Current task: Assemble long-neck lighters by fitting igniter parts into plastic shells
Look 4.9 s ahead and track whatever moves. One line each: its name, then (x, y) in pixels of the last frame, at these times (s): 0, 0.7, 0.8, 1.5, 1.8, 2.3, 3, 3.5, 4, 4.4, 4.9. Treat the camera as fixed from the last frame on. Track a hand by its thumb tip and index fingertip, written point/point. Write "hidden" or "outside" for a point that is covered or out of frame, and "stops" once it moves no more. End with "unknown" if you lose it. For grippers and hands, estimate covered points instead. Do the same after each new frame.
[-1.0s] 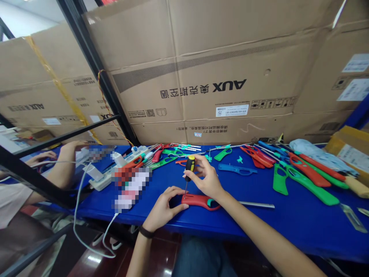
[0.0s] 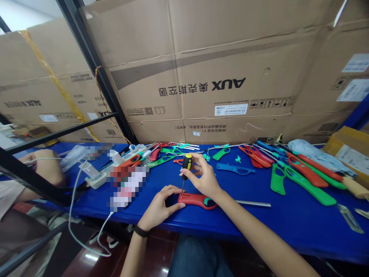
right hand: (181, 172)/(186, 157) (180, 174)/(185, 159) (181, 173)/(186, 158) (180, 174)/(185, 159) (179, 176)/(184, 160) (178, 177)/(183, 161) (177, 177)/(183, 170) (184, 160)/(181, 160) (184, 158)/(178, 166) stops

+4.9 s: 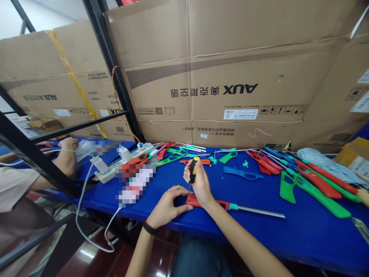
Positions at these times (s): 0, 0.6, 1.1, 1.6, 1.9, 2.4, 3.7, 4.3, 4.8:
black and yellow screwdriver: (193, 172) (193, 173) (185, 174) (184, 175) (186, 174) (185, 176) (190, 175) (186, 178) (187, 183)
right hand: (197, 161)/(188, 167) (197, 161)/(187, 167) (185, 168)/(183, 168) (185, 167)/(181, 169) (189, 165)/(185, 167) (180, 176)/(184, 168) (184, 174)/(186, 169) (187, 168)/(178, 173) (163, 196)/(175, 176)

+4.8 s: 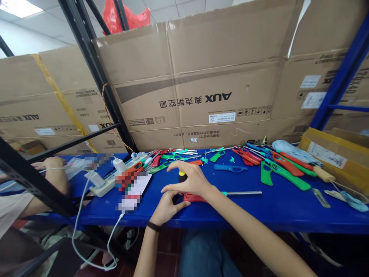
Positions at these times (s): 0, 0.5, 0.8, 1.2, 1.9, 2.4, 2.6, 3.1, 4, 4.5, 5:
assembled red long-neck lighter: (205, 197) (204, 196) (205, 197) (205, 196) (189, 199) (133, 174) (133, 169) (140, 163) stops
black and yellow screwdriver: (182, 179) (181, 175) (186, 179) (205, 164) (232, 144) (226, 161) (220, 171) (217, 181) (221, 189) (228, 194) (228, 194)
red-orange lighter shell half: (191, 163) (191, 163) (191, 163) (191, 163) (191, 163) (191, 163) (191, 163) (191, 163) (200, 184) (203, 179) (204, 179)
orange lighter shell half: hidden hidden hidden hidden hidden (244, 150) (244, 150) (244, 150) (244, 150) (242, 153) (214, 162)
left hand: (189, 202)/(187, 195) (190, 202)/(189, 194) (190, 202)/(187, 195) (190, 202)/(188, 194) (186, 205)/(180, 200) (130, 181)/(124, 183) (129, 171)/(121, 174) (167, 161)/(164, 160) (197, 198)/(198, 188) (200, 187)/(202, 179) (202, 184)/(201, 176)
right hand: (163, 192)/(172, 175) (176, 169)/(169, 171) (172, 184)/(180, 179) (160, 174)/(172, 177) (238, 129)/(235, 139) (215, 158)/(221, 161) (210, 169)/(214, 171) (206, 184)/(212, 182) (210, 181)/(216, 180) (246, 158)/(244, 157) (216, 166)/(218, 164)

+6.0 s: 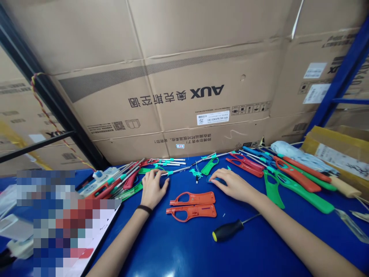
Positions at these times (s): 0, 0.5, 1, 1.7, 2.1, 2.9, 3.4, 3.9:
red-orange lighter shell half: (192, 212) (192, 212) (192, 212) (192, 212) (192, 212) (192, 212) (199, 210) (183, 215)
metal igniter tube with wires: (176, 172) (183, 173) (190, 181) (197, 180) (195, 181) (199, 183) (231, 211) (234, 199)
left hand: (168, 179)/(167, 174) (178, 175)/(179, 175) (189, 189)/(187, 175) (178, 187)/(174, 173) (179, 189)/(178, 179) (178, 188)/(179, 178) (191, 213)/(199, 200) (176, 203)/(188, 211)
right hand: (213, 181)/(210, 184) (212, 179)/(209, 179) (188, 185)/(186, 176) (194, 183)/(192, 179) (195, 182)/(191, 182) (195, 183)/(191, 180) (212, 203)/(211, 208) (216, 194)/(216, 198)

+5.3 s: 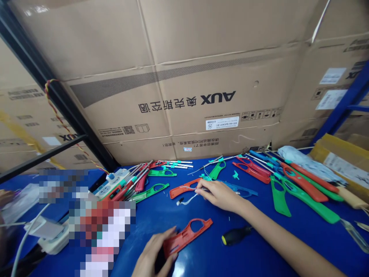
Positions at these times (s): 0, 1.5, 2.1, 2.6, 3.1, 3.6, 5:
red-orange lighter shell half: (187, 236) (191, 213) (192, 209) (193, 208) (192, 209) (192, 208) (196, 213)
metal igniter tube with wires: (209, 190) (223, 204) (221, 204) stops
left hand: (176, 245)/(179, 224) (187, 224)/(193, 206) (186, 224)/(193, 205) (189, 220)/(193, 205) (188, 219)/(194, 205) (189, 218)/(194, 202) (194, 222)/(201, 210)
right hand: (197, 192)/(198, 194) (207, 201)/(210, 202) (208, 203)/(209, 206) (209, 204)/(209, 208) (211, 203)/(210, 206) (208, 202)/(205, 204) (203, 206)/(202, 206)

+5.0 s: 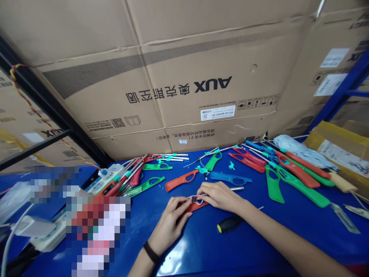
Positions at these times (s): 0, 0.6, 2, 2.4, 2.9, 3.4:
red-orange lighter shell half: (192, 205) (193, 203) (188, 200) (188, 200) (187, 199) (185, 198)
left hand: (190, 213)/(196, 201) (189, 211)/(196, 199) (181, 210)/(194, 200) (181, 210)/(194, 200) (178, 209)/(193, 200) (175, 207)/(189, 199)
right hand: (198, 197)/(198, 198) (200, 201)/(199, 198) (205, 198)/(202, 200) (203, 199)/(200, 200) (208, 198)/(206, 195) (207, 196)/(203, 196)

